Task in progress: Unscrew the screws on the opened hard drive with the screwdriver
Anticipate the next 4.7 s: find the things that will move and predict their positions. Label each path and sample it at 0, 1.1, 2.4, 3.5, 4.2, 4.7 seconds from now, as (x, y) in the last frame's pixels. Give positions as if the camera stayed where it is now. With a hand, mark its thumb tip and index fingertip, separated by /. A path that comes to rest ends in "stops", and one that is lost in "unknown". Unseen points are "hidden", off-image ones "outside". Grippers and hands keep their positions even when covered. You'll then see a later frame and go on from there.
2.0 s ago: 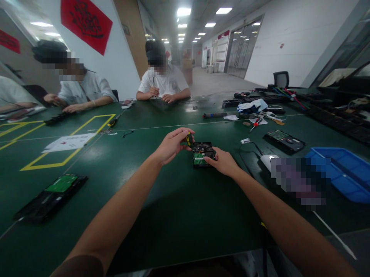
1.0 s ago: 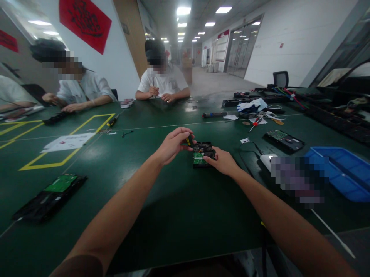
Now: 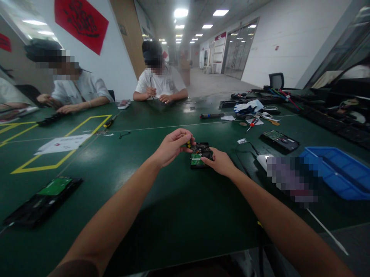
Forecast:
left hand: (191, 136)/(192, 136) (190, 137)/(191, 136) (185, 133)/(190, 132) stops

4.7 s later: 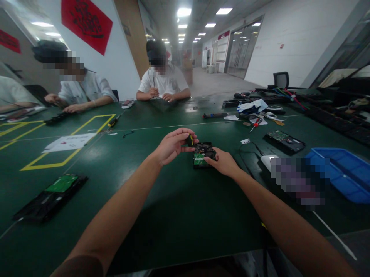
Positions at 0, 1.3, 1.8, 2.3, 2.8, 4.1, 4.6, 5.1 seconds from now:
left hand: (189, 134)/(192, 133) (191, 136)/(196, 130) (192, 138)/(196, 131) (196, 142)/(194, 132) (193, 141)/(190, 133) stops

